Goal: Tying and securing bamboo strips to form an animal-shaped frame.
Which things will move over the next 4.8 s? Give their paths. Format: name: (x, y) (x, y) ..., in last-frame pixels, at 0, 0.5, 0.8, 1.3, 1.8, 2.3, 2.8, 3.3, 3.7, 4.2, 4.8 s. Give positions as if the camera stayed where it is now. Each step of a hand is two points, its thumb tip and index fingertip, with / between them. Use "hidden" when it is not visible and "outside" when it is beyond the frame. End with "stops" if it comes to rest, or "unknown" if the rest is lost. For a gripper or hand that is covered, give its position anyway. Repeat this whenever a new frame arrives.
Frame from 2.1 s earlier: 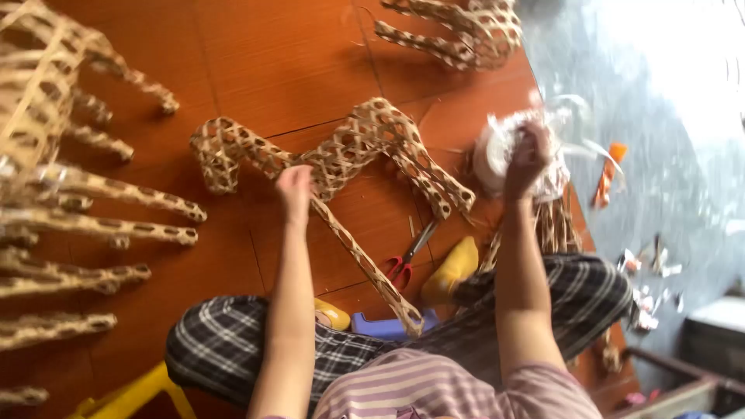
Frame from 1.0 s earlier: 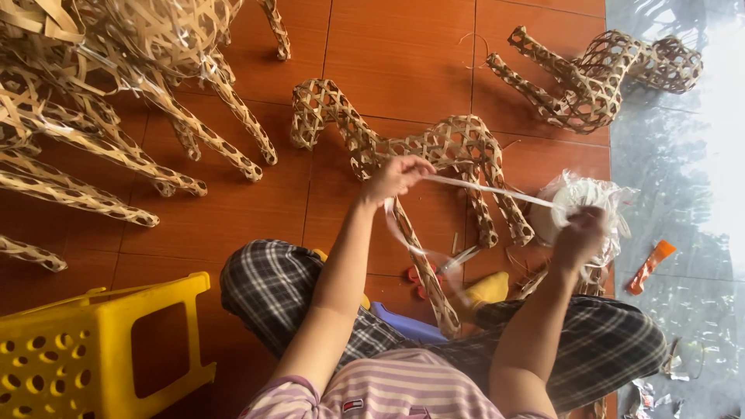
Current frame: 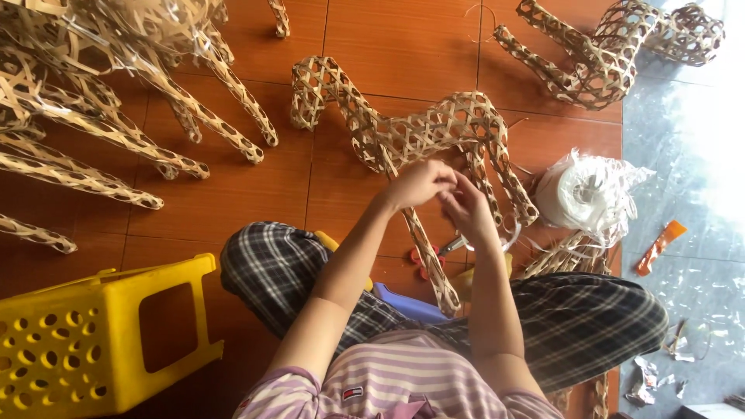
white plastic ribbon strip: (480, 239) (471, 218) (465, 221) (459, 219) (453, 224) (450, 226) stops
left hand: (451, 190)/(455, 196) outside (332, 412)/outside (348, 386)/outside (337, 380)/outside (341, 380)/outside (337, 383)/outside (335, 376)/outside (373, 411)/outside outside (418, 418)/outside
right hand: (440, 194)/(439, 179) (466, 183)/(461, 175) (459, 186)/(457, 173) (450, 185)/(447, 171) (447, 187)/(443, 173) (443, 188)/(441, 171) (441, 188)/(437, 172) stops

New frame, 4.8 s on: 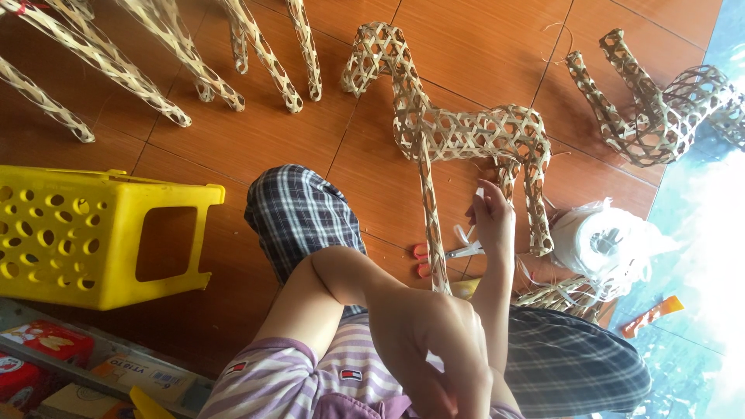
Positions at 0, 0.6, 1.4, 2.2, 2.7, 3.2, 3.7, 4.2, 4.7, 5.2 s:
woven bamboo horse frame: (455, 133) (455, 133) (455, 133) (455, 133) (455, 133) (479, 154) stops
white plastic ribbon strip: (469, 235) (466, 235) (463, 230) (459, 230) (450, 222) (482, 237) (483, 236) (486, 242) (469, 240) (463, 221)
left hand: (438, 418)/outside (378, 408)/outside (505, 320)/(521, 320) (460, 201)/(460, 203) (418, 189)/(418, 188) (407, 197)/(417, 185) (427, 184)/(429, 186) (410, 189)/(408, 195) (439, 164)/(439, 172) (443, 184)/(443, 181)
right hand: (476, 198)/(478, 181) (473, 199)/(475, 183) (470, 203)/(476, 185) (461, 199)/(466, 185) (466, 192)/(470, 193) (442, 179)/(442, 176) (439, 186)/(433, 185) (440, 190)/(437, 186) (443, 203)/(431, 190) (438, 175)/(435, 175)

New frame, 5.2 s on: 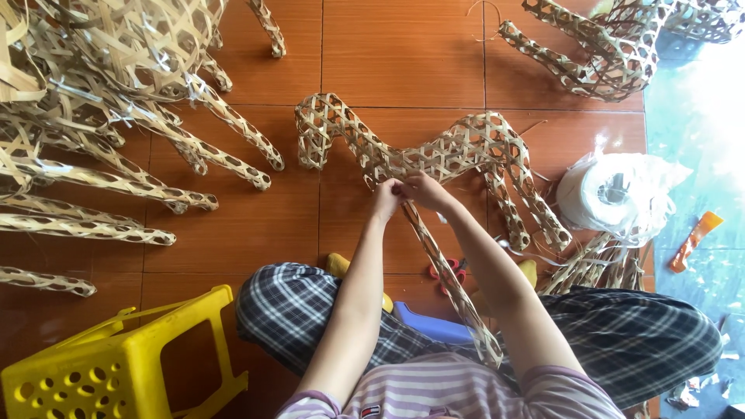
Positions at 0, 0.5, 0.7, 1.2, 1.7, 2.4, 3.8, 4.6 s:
white plastic ribbon strip: (442, 218) (431, 217) (436, 222) (431, 219) (424, 209) (424, 211) (439, 210) (459, 205)
left hand: (411, 190)/(409, 187) (407, 188)/(407, 187) (404, 185)/(403, 187) (399, 187)/(402, 183) (397, 185)/(402, 187) (398, 181)/(400, 189) (402, 188)/(401, 187) (396, 181)/(400, 182)
right hand: (398, 187)/(397, 188) (405, 187)/(400, 180) (406, 185)/(406, 182) (406, 187)/(401, 180) (403, 190)/(402, 178) (408, 190)/(408, 192) (413, 173)/(410, 179) (398, 190)/(394, 181)

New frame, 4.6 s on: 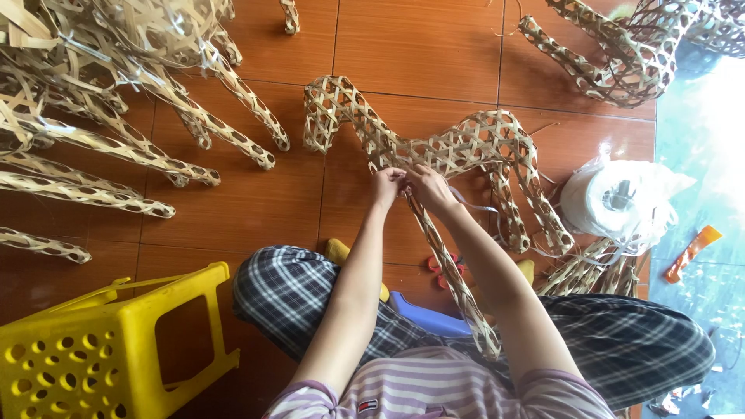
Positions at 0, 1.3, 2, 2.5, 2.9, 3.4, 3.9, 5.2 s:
woven bamboo horse frame: (432, 154) (437, 146) (422, 157) (428, 161) (417, 157) (425, 158) (432, 173) (430, 159)
red-handled scissors: (452, 267) (452, 267) (465, 252) (462, 260) (462, 253) (464, 255) (434, 222) (417, 262)
white plastic ribbon strip: (468, 203) (491, 221) (446, 192) (444, 194) (432, 195) (436, 181) (447, 193) (479, 225)
left hand: (405, 174)/(410, 174) (409, 179)/(411, 184) (405, 177)/(406, 188) (394, 177)/(398, 177) (399, 181)/(394, 180) (401, 170)/(403, 173) (415, 170)/(415, 179) (446, 219)/(447, 227)
right hand: (408, 182)/(405, 173) (412, 166)/(408, 164) (459, 255)/(465, 260) (428, 268)/(440, 273) (437, 270)/(452, 265) (464, 259)/(455, 262) (420, 237)/(442, 223) (454, 218)/(451, 217)

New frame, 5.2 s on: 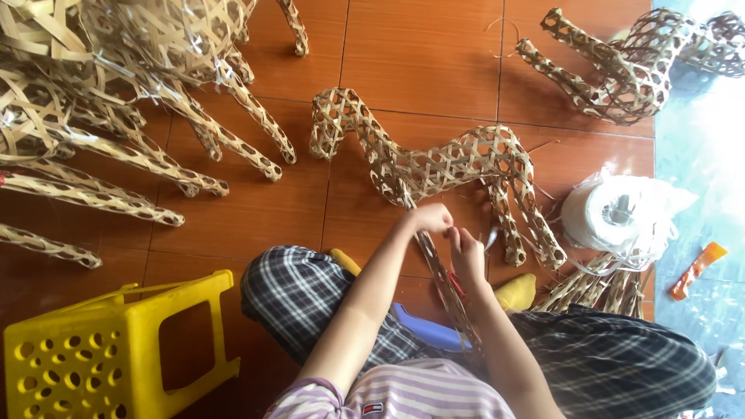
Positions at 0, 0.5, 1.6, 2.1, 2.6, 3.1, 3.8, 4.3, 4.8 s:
woven bamboo horse frame: (431, 170) (435, 162) (430, 56) (429, 50) (440, 87) (440, 98) (416, 112) (409, 114) (415, 115)
white plastic ribbon strip: (480, 236) (466, 225) (447, 195) (484, 250) (454, 233) (434, 232) (395, 240) (422, 241) (458, 272)
left hand: (447, 231)/(448, 239) (397, 166)/(377, 165) (313, 61)/(317, 64) (347, 73)/(349, 70) (370, 97)/(374, 91) (384, 113)/(373, 108) (375, 113)/(380, 106) (370, 112)/(387, 128) (381, 120)/(402, 113)
right hand: (453, 228)/(451, 227) (460, 226)/(461, 231) (458, 236)/(455, 240) (494, 211)/(489, 209) (402, 160)/(405, 156) (403, 121)/(397, 102) (381, 141)/(367, 145) (385, 149)/(371, 152) (393, 152)/(396, 119)

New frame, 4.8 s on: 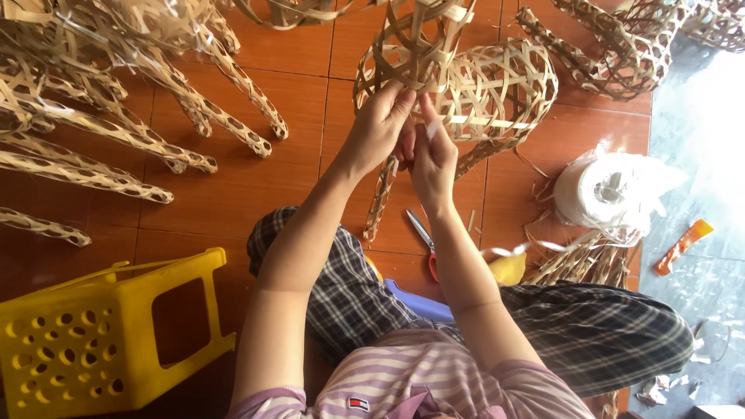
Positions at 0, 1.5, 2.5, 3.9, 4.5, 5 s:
woven bamboo horse frame: (454, 87) (449, 76) (436, 68) (423, 72) (418, 59) (417, 62)
white plastic ribbon strip: (487, 250) (511, 215) (539, 238) (517, 229) (535, 243) (520, 222)
left hand: (411, 94)/(432, 86) (425, 92)/(438, 98) (400, 84)/(422, 93) (357, 77)/(364, 80) (357, 82)/(362, 70) (358, 80)/(352, 72)
right hand: (419, 128)/(424, 93) (454, 95)/(452, 104) (408, 78)/(401, 66) (366, 73)/(373, 78) (366, 70)/(364, 65) (368, 67)/(363, 62)

